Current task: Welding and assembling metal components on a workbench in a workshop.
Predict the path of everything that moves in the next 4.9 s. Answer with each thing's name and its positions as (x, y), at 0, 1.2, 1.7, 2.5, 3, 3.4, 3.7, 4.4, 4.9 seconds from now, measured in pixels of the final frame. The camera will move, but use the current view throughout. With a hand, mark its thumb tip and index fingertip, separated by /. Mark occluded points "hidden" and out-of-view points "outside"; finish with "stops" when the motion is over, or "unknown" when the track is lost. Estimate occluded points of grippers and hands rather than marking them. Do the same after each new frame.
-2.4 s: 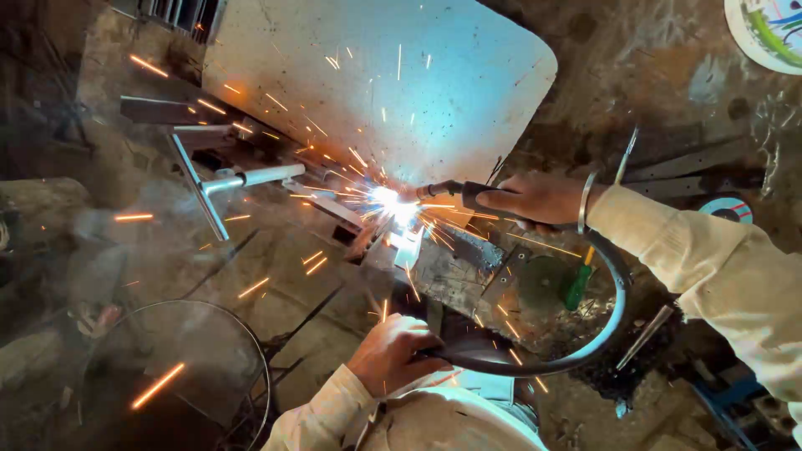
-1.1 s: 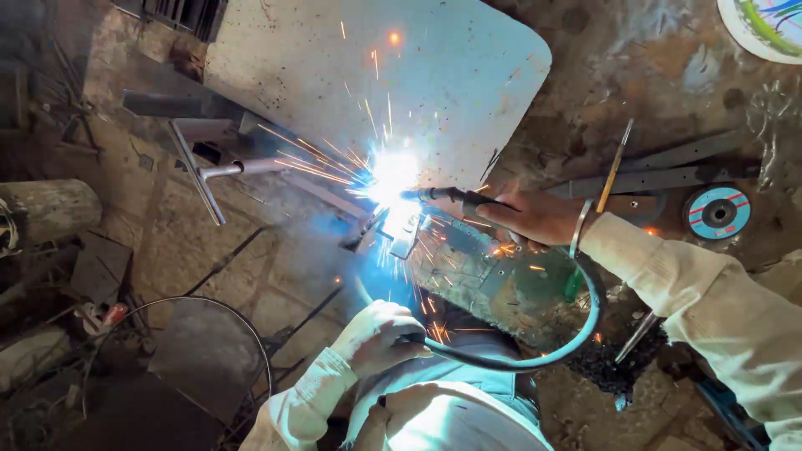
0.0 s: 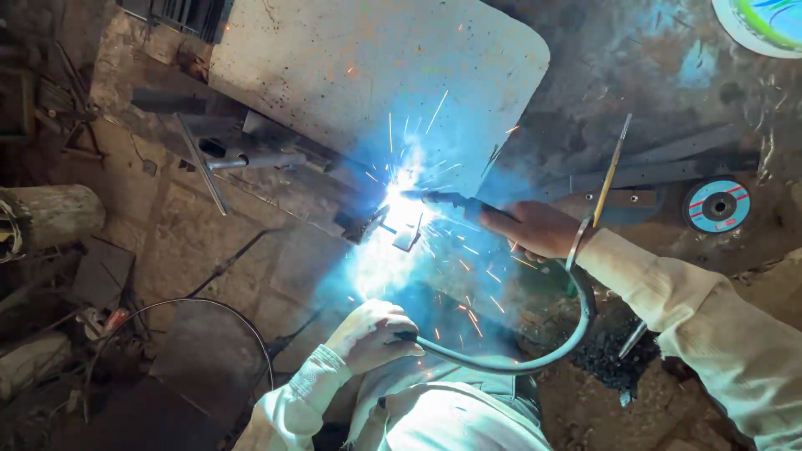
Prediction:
black MIG welding torch: (482, 214) (489, 325) (425, 283) (419, 263) stops
left hand: (417, 354)/(410, 336) (371, 333)/(367, 327) (401, 274)/(384, 243) (400, 272)/(393, 244) stops
right hand: (482, 220)/(496, 239) (497, 353)/(468, 351) (425, 300)/(420, 305) (418, 274)/(413, 277) (416, 277)/(412, 271) (423, 275)/(418, 269) (414, 276)/(406, 274) (406, 280)/(405, 283) (409, 283)/(411, 271)

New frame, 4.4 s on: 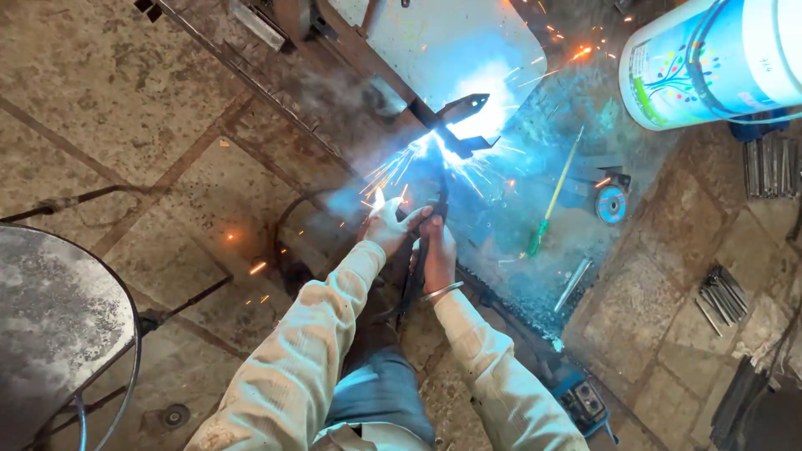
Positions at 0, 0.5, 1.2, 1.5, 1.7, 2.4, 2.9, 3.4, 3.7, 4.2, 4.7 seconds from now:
black MIG welding torch: (440, 209) (440, 209) (439, 211) (439, 211) (437, 211) (432, 211) (432, 211) (459, 265) (555, 265) (715, 263) (636, 79)
left hand: (428, 210)/(400, 200) (427, 212)/(397, 200) (429, 212)/(400, 197) (425, 216)/(399, 204) (426, 214)/(400, 200) (423, 213)/(395, 202) (422, 214)/(394, 202) (349, 252)/(332, 237) (261, 269)/(257, 261) (233, 178)/(230, 173) outside
right hand: (440, 218)/(422, 229) (438, 223)/(425, 220) (439, 221)/(418, 230) (439, 220)/(420, 228) (437, 220)/(419, 230) (432, 222)/(424, 217) (436, 222)/(427, 223) (451, 278)/(424, 289) (594, 280)/(533, 268) (779, 317)/(694, 261) (668, 69)/(605, 77)

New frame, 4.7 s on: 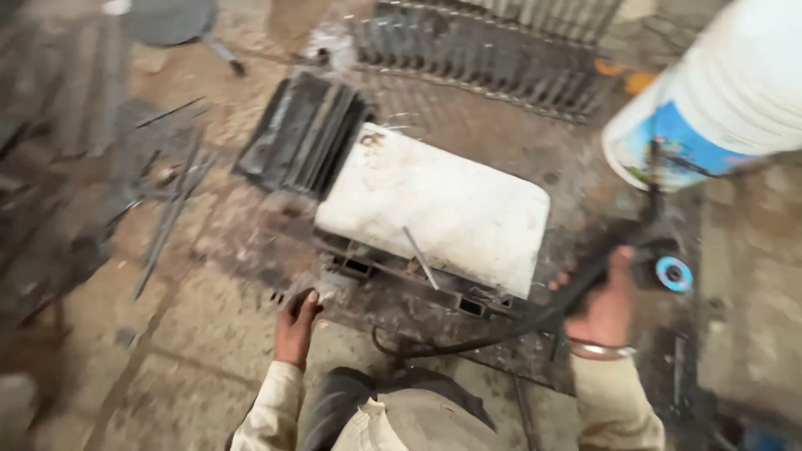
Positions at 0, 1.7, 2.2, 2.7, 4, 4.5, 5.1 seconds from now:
black MIG welding torch: (614, 248) (296, 204) (330, 166) stops
short steel rod: (678, 366) (678, 366) (678, 366) (666, 351) (314, 214) (325, 226) (341, 220)
left hand: (311, 297)/(314, 290) (290, 207)/(276, 195) unknown
right hand: (629, 251)/(591, 259) (492, 401)/(491, 392) (658, 400)/(671, 413) (651, 376)/(661, 386) (333, 234)/(345, 239) (341, 233)/(352, 239) (321, 282)/(335, 295)

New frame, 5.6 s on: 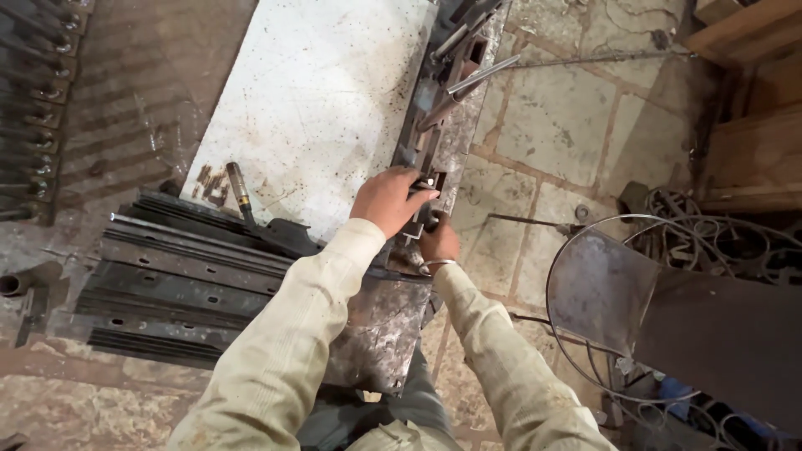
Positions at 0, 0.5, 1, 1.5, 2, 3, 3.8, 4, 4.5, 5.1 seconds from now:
black MIG welding torch: (283, 236) (283, 236) (283, 236) (283, 236) (283, 236) (283, 236) (283, 236) (282, 230) (335, 331) (462, 319)
dark pointed metal bracket: (430, 222) (423, 241) (468, 246) (443, 185) (431, 185) (435, 182) stops
left hand: (434, 192)/(416, 175) (435, 192)/(418, 174) (436, 193)/(416, 183) (432, 200)/(416, 180) (438, 208)/(416, 175) (439, 207)/(415, 177) (446, 194)/(422, 184) (444, 196)/(421, 185) (442, 204)/(405, 195) (426, 200)/(413, 177)
right hand: (421, 223)/(435, 211) (414, 248)/(436, 231) (482, 248)/(478, 239) (462, 186)/(467, 177) (438, 180)/(457, 178) (444, 181)/(460, 165) (345, 290)/(352, 264) (326, 271)/(327, 256) (405, 349)/(406, 313) (458, 334)/(459, 321)

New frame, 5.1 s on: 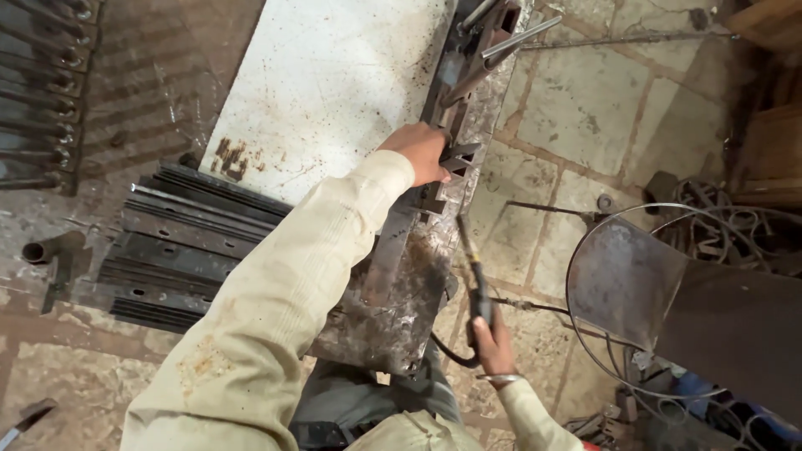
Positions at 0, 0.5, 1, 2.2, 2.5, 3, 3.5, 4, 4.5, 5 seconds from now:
black MIG welding torch: (480, 304) (448, 265) (448, 255) (445, 254) (467, 283) (530, 327) (508, 383) (417, 363) (341, 246) (326, 238)
left hand: (447, 179)/(435, 154) (446, 179)/(433, 158) (446, 177)/(433, 157) (447, 179)/(437, 156) (447, 178)/(435, 156) (447, 178)/(436, 159) (451, 170)/(436, 152) (348, 151)/(359, 153) (345, 239)/(318, 272) (333, 216)/(313, 243)
right hand: (476, 319)/(476, 306) (445, 272)/(449, 265) (445, 259)/(445, 272) (440, 262)/(438, 270) (462, 294)/(458, 293) (532, 338)/(515, 334) (510, 401)/(497, 382) (433, 400)/(434, 360) (316, 266)/(351, 257) (301, 264)/(339, 247)

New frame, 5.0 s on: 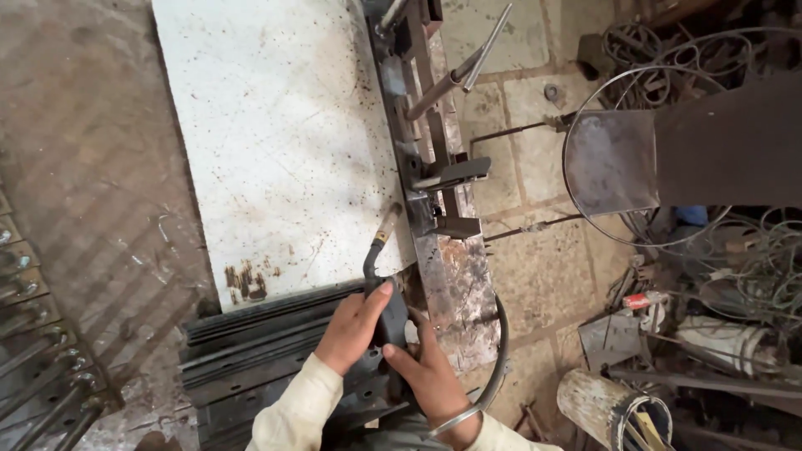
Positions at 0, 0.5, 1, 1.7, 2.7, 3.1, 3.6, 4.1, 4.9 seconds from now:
black MIG welding torch: (386, 307) (391, 275) (389, 264) (390, 262) (391, 263) (397, 268) (412, 270) (425, 273) (437, 273)
left hand: (386, 289)/(375, 317) (395, 253)/(377, 285) (393, 243)/(377, 276) (393, 242)/(382, 266) (393, 247)/(394, 257) (401, 249)/(396, 262) (419, 259)/(418, 259) (428, 253)/(425, 275) (441, 253)/(431, 280)
right hand: (387, 350)/(402, 308) (385, 316)/(405, 284) (383, 301)/(401, 276) (385, 297)/(398, 274) (388, 299)/(402, 275) (397, 302)/(409, 277) (421, 306)/(425, 278) (437, 307)/(437, 277) (453, 307)/(449, 278)

